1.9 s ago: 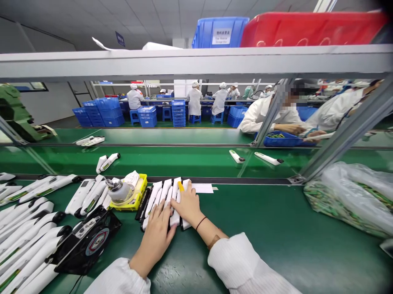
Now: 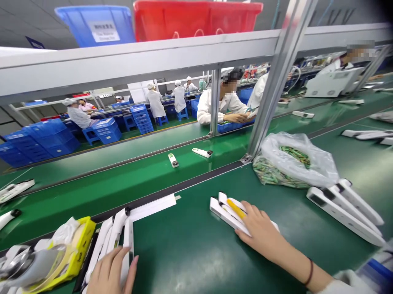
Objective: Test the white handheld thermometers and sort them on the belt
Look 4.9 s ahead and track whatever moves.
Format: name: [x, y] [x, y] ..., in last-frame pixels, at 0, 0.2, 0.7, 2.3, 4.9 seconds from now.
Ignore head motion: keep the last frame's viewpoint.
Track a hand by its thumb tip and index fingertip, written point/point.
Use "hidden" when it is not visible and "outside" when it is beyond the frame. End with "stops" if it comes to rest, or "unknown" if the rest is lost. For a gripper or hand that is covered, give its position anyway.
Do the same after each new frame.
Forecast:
bunch of white thermometers: [236, 216] [262, 215] [268, 215] outside outside
white handheld thermometer: [174, 160] [174, 160] [188, 156] hidden [228, 198]
right hand: [239, 226]/[239, 221] [265, 225]/[268, 225] [271, 224]/[271, 218] outside outside

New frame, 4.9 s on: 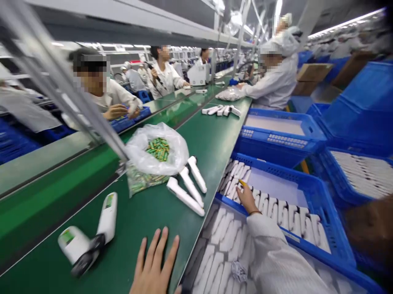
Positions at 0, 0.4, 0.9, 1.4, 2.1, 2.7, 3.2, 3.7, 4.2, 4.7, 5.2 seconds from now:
white handheld thermometer: [76, 248] [76, 248] [76, 248] [69, 287] outside outside outside outside outside outside hidden
white handheld thermometer: [107, 220] [107, 220] [82, 238] [73, 268] outside outside outside outside outside outside outside
right hand: [239, 184]/[239, 179] [175, 214]/[168, 191] [48, 287]/[71, 266] outside/[66, 281] unknown

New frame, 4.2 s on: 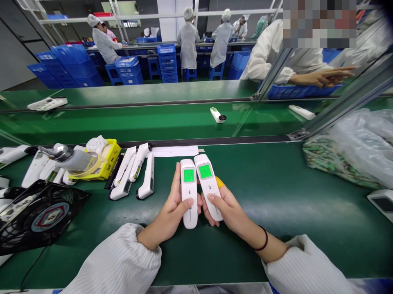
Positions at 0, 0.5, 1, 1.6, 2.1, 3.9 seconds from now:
white handheld thermometer: [189, 194] [189, 192] [182, 188] [180, 189] [185, 191] [185, 188]
white handheld thermometer: [209, 188] [208, 187] [198, 187] [196, 189] [202, 189] [208, 184]
left hand: [193, 196]/[178, 165] [193, 196]/[177, 165] [193, 195]/[166, 161] [192, 193]/[169, 162] [198, 196]/[174, 164] [183, 190]/[170, 162]
right hand: [205, 192]/[202, 196] [206, 191]/[200, 187] [194, 202]/[191, 207] [190, 209]/[185, 209] [183, 219]/[185, 218] [202, 193]/[194, 191]

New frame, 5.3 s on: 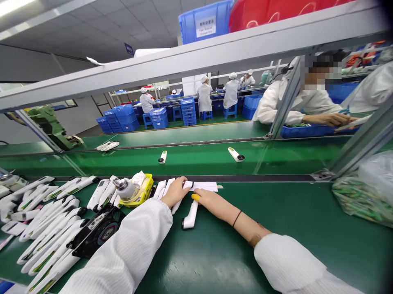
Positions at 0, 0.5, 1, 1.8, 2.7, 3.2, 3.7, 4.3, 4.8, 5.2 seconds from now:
white handheld thermometer: [192, 212] [177, 206] stops
white handheld thermometer: [163, 156] [162, 149] [169, 156] [207, 192] [198, 215] [206, 207] [205, 206] [207, 209] [196, 210] [196, 210]
white handheld thermometer: [235, 154] [235, 154] [220, 149] [245, 185] [230, 221] [222, 217] [222, 220] [223, 221] [211, 221] [211, 222]
left hand: [190, 185]/[188, 181] [171, 160]/[168, 156] unknown
right hand: [198, 200]/[193, 202] [197, 176]/[193, 170] [222, 159]/[225, 160] [242, 175]/[242, 176] [228, 212]/[227, 216] [219, 228]/[216, 218] [224, 228]/[221, 237] [223, 227]/[222, 228] [213, 236]/[211, 241] [211, 243]/[208, 246]

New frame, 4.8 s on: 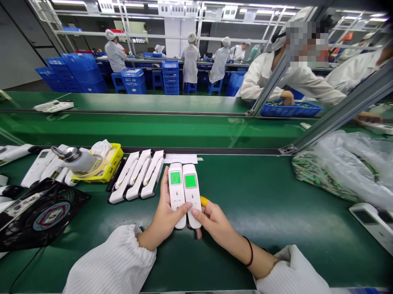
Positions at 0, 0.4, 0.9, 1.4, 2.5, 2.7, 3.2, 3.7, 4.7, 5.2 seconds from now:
white handheld thermometer: [177, 195] [176, 196] [181, 199] [182, 201] [185, 200] [186, 201] [185, 200] [184, 199] [165, 169] [164, 166]
white handheld thermometer: [192, 195] [192, 197] [197, 201] [197, 203] [202, 202] [200, 204] [200, 204] [199, 201] [176, 176] [165, 177]
left hand: [190, 199]/[165, 168] [190, 198]/[167, 169] [194, 202]/[173, 172] [196, 203]/[174, 172] [186, 197]/[176, 172] [186, 198]/[178, 172] [185, 197]/[178, 172] [183, 195]/[174, 170] [171, 157]/[169, 152] [179, 189]/[185, 177]
right hand: [191, 208]/[187, 211] [188, 216]/[184, 216] [180, 223]/[184, 227] [180, 226]/[181, 223] [186, 223]/[180, 215] [185, 222]/[180, 216] [185, 223]/[180, 217] [187, 215]/[186, 213] [168, 186]/[173, 176] [197, 160]/[196, 150]

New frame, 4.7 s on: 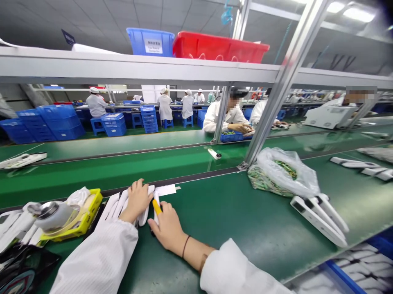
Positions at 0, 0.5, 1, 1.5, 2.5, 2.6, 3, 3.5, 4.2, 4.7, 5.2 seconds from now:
white handheld thermometer: [157, 208] [147, 211] stops
white handheld thermometer: [214, 154] [214, 154] [203, 153] [208, 168] [183, 211] [176, 214] [163, 226] [165, 226] [164, 226] [168, 225] [174, 217]
left hand: [152, 191]/[149, 187] [160, 220]/[165, 207] unknown
right hand: [149, 220]/[154, 209] [175, 189]/[172, 180] [207, 156]/[209, 155] [212, 156]/[211, 161] [186, 204]/[184, 211] [180, 212]/[181, 217] [171, 237]/[171, 251] [172, 236]/[171, 254] [170, 238]/[172, 239] [174, 226]/[175, 239] unknown

